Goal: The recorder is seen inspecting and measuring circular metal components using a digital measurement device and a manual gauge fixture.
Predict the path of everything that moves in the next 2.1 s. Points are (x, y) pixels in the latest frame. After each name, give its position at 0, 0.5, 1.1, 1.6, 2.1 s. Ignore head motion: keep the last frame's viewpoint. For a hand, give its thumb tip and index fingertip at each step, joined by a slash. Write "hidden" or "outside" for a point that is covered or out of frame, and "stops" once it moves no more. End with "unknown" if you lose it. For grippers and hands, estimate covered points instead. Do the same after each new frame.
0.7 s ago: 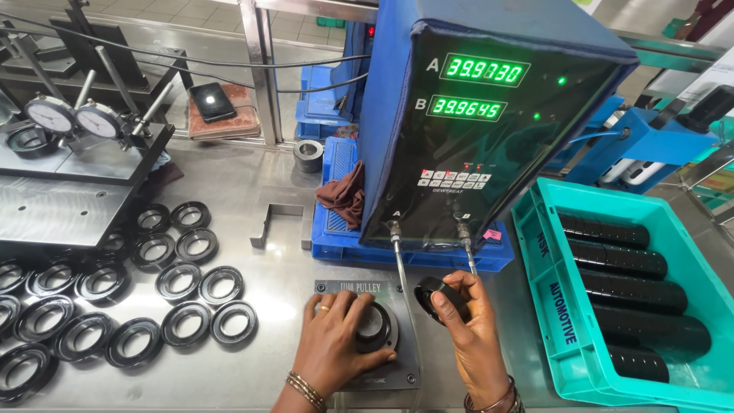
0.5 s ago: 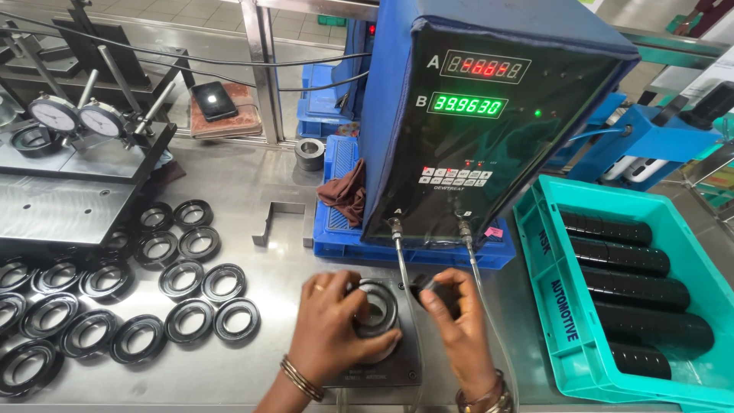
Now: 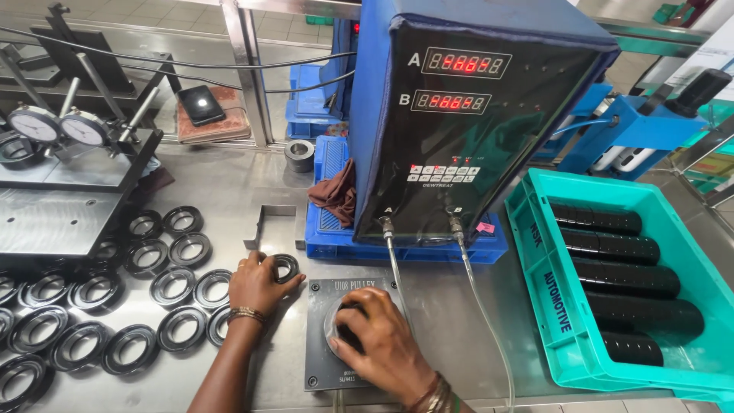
black metal pulley ring: (282, 268) (279, 229) (253, 293) (198, 304) (190, 292)
left hand: (305, 277)/(276, 272) (286, 251)/(284, 239) (271, 310)/(247, 308) (225, 323)/(196, 313) (307, 315)/(284, 279)
right hand: (333, 342)/(340, 319) (619, 319)/(665, 325) (624, 321)/(655, 321) unknown

